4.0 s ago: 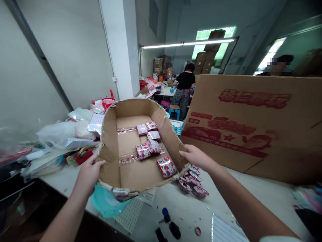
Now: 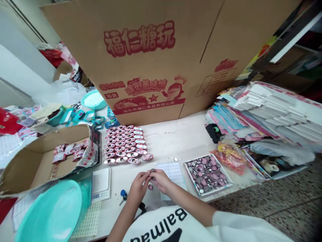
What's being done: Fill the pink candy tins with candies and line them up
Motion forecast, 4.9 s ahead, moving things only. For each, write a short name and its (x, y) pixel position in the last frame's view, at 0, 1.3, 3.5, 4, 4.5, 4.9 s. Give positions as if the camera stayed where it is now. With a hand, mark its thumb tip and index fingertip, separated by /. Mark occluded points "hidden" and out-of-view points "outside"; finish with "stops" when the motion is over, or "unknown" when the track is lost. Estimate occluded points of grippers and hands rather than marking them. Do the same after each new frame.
small round pink and silver disc: hidden hidden hidden hidden (161, 169) (141, 169)
left hand: (148, 178)/(151, 172) (131, 126)/(128, 129) unknown
right hand: (147, 175)/(149, 173) (167, 141)/(165, 138) (165, 143)/(164, 137) (155, 147)/(154, 137) (156, 173)/(152, 170) (145, 170)/(146, 169)

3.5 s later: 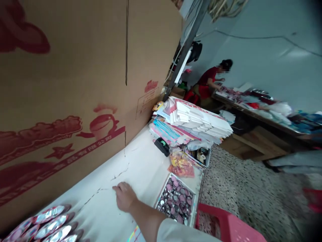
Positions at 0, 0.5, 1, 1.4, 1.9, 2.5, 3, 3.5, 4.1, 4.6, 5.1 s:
small round pink and silver disc: hidden hidden hidden hidden hidden hidden hidden hidden (177, 198) (182, 218) outside
right hand: (117, 199)/(113, 189) (101, 231)/(94, 214) outside outside outside outside (155, 208)/(150, 206) (176, 212)/(173, 204) (177, 204)/(176, 203) (181, 220)/(181, 222) outside

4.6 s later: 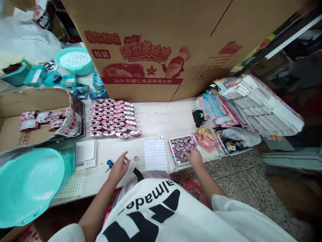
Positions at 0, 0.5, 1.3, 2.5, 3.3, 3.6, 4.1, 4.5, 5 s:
small round pink and silver disc: (187, 151) (131, 142) hidden hidden hidden hidden hidden hidden hidden
left hand: (130, 159)/(130, 152) (130, 141)/(132, 140) (121, 119)/(115, 117) (125, 130)/(125, 132) (120, 123)/(118, 122) (120, 123)/(115, 121) (119, 124)/(115, 123) (115, 143)/(112, 148) (122, 164)/(123, 162)
right hand: (186, 151)/(185, 152) (132, 145)/(132, 145) (145, 153)/(144, 153) (125, 135)/(124, 131) (122, 132)/(120, 130) (122, 134)/(122, 134) (122, 133)/(122, 133) (171, 140)/(172, 134) (183, 151)/(183, 149)

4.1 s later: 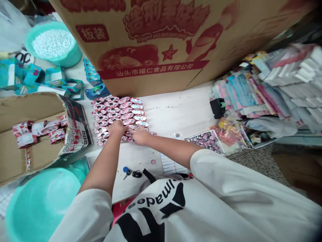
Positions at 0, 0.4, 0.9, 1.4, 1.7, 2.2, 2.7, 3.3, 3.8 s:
small round pink and silver disc: hidden hidden hidden (182, 144) (154, 147) (143, 146) (133, 139) hidden hidden
left hand: (129, 128)/(123, 128) (131, 156)/(128, 162) (141, 176)/(142, 172) (167, 152)/(162, 147) (159, 150)/(155, 147) (143, 146)/(142, 145) (136, 141)/(136, 139) (139, 147)/(136, 140) (141, 147)/(138, 140)
right hand: (134, 139)/(133, 139) (193, 142)/(192, 135) (203, 150)/(201, 147) (183, 147)/(180, 145) (153, 151)/(147, 149) (147, 148)/(144, 144) (161, 150)/(159, 146) (164, 152)/(161, 148) (162, 155)/(160, 150)

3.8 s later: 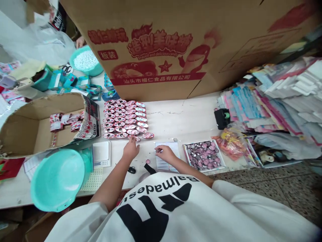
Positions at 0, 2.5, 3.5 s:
left hand: (138, 144)/(136, 138) (153, 159)/(150, 159) (114, 117)/(116, 117)
right hand: (156, 154)/(154, 149) (169, 157)/(167, 153) (165, 120)/(168, 117)

